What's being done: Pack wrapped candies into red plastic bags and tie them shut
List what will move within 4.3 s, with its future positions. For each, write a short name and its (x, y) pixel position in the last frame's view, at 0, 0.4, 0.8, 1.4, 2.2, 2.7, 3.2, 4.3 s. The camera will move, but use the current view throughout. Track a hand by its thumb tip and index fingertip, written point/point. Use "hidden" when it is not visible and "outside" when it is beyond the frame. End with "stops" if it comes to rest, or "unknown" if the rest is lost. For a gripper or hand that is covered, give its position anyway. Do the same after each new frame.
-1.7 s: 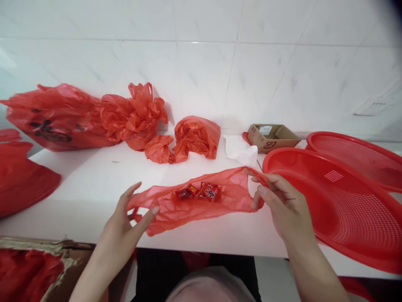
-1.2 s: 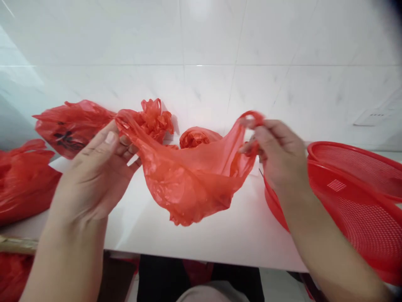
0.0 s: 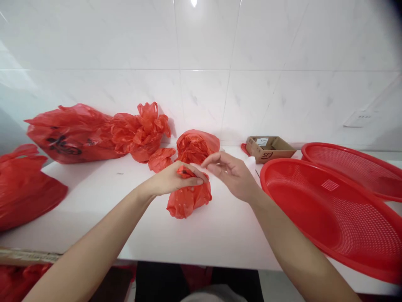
red plastic bag with candies: (188, 195) (200, 203) (201, 206) (205, 198) (206, 194) (207, 194) (208, 197) (198, 195)
left hand: (203, 183)/(206, 187) (188, 178)/(201, 173) (200, 174)/(205, 171) (191, 178)/(192, 184) (192, 186)/(191, 187) (192, 181)/(194, 187) (193, 188)/(191, 193) (171, 189)/(172, 184)
right hand: (208, 168)/(203, 170) (202, 173)/(195, 176) (213, 176)/(211, 178) (217, 179)/(213, 179) (219, 179)/(217, 181) (221, 177)/(219, 179) (221, 179)/(220, 181) (223, 180)/(222, 181)

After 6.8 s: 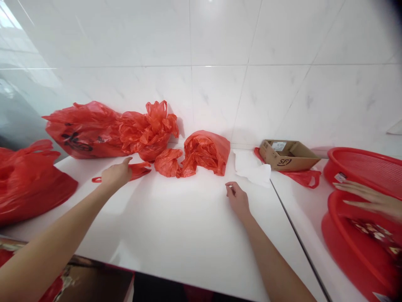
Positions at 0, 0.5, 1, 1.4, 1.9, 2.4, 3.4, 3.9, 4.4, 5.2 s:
red plastic bag: (187, 168) (184, 169) (200, 211) (190, 209) (184, 230) (211, 230) (215, 233) (228, 211) (224, 233) (242, 225)
crumpled ball of red plastic: (168, 163) (168, 163) (168, 163) (168, 163) (168, 163) (165, 162) (173, 155) stops
left hand: (133, 166)/(131, 158) (183, 186)/(184, 181) (195, 201)/(193, 193) (177, 204)/(180, 205) (171, 215)/(181, 212) (178, 173)/(170, 161) (206, 208)/(201, 189) (176, 206)/(172, 200) (204, 206)/(209, 209) (210, 219)/(214, 204)
right hand: (227, 188)/(224, 187) (190, 180)/(187, 175) (214, 223)/(208, 227) (240, 213)/(236, 212) (225, 214)/(224, 217) (225, 216)/(222, 210) (228, 216)/(226, 208) (260, 215)/(254, 218) (243, 263)/(240, 285) (231, 232)/(225, 237)

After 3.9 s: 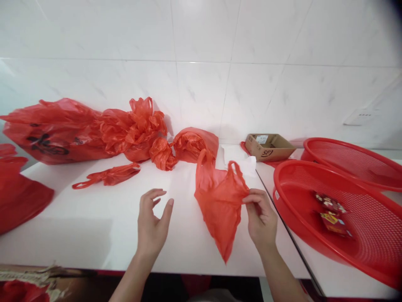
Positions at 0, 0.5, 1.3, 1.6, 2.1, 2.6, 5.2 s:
red plastic bag: (220, 201) (218, 223) (234, 213) (211, 219) (207, 230) (213, 232) (234, 251)
dark red and white wrapped candies: (330, 203) (330, 203) (330, 203) (330, 203) (330, 203) (330, 203) (287, 188)
left hand: (171, 202)/(166, 197) (198, 200)/(202, 202) (204, 210)/(207, 196) (166, 206)/(168, 192) (195, 217)/(199, 212) (180, 220)/(200, 213) (191, 227)/(188, 215)
right hand: (249, 201)/(244, 204) (237, 245)/(235, 264) (225, 220)/(219, 225) (230, 232)/(226, 217) unknown

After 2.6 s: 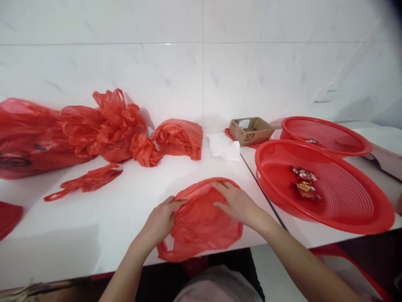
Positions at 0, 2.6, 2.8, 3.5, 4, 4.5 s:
red plastic bag: (201, 218) (221, 231) (213, 218) (211, 215) (210, 215) (214, 230)
dark red and white wrapped candies: (305, 174) (268, 167) (273, 157) (268, 163) (265, 165) (212, 208)
left hand: (168, 213)/(188, 203) (176, 217)/(175, 207) (176, 215)/(171, 202) (177, 216)/(171, 200) (176, 218)/(172, 202) (184, 220)/(177, 198)
right hand: (217, 203)/(210, 181) (266, 168)/(267, 165) (271, 158)/(273, 158) (266, 165)/(267, 162) (262, 168)/(262, 166) (209, 209)/(208, 204)

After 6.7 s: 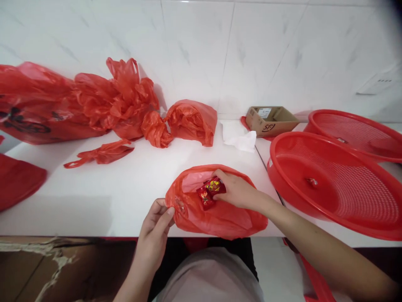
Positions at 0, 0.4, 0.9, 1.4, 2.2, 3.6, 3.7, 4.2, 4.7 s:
red plastic bag: (214, 206) (216, 202) (217, 202) (220, 199) (218, 199) (221, 200) (219, 200) (214, 202) (213, 194)
red and gold wrapped candies: (211, 190) (216, 190) (218, 193) (219, 192) (228, 186) (223, 195) stops
left hand: (175, 206)/(173, 209) (177, 205)/(176, 208) (177, 205)/(175, 208) (181, 202)/(177, 204) (181, 201)/(178, 204) (186, 206)/(183, 209) (182, 208)/(178, 211) (173, 209)/(172, 210) (170, 213)/(169, 199)
right hand: (215, 197)/(212, 182) (230, 187)/(223, 180) (239, 198)/(231, 186) (225, 191)/(222, 188) (228, 178)/(225, 175) (229, 188)/(222, 183) (228, 190)/(218, 180) (260, 196)/(258, 199) (251, 180)/(247, 173)

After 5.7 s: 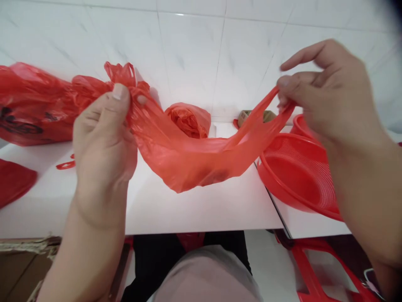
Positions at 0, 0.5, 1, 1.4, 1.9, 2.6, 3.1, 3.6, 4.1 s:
red plastic bag: (201, 159) (189, 172) (177, 173) (190, 167) (192, 176) (184, 170) (187, 173) (189, 169) (189, 165)
left hand: (122, 88)/(147, 94) (216, 147)/(214, 140) (192, 133)/(195, 149) (183, 158)/(193, 162) (187, 150)/(189, 164) (154, 165)/(163, 169) (174, 161)/(176, 168) (172, 157)/(172, 163) (174, 152)/(173, 158)
right hand: (272, 84)/(273, 76) (180, 108)/(178, 95) (201, 148)/(203, 140) (198, 135)/(187, 131) (215, 144)/(217, 158) (208, 148)/(206, 154) (198, 159)/(197, 162) (202, 154)/(202, 157) (202, 149)/(204, 151)

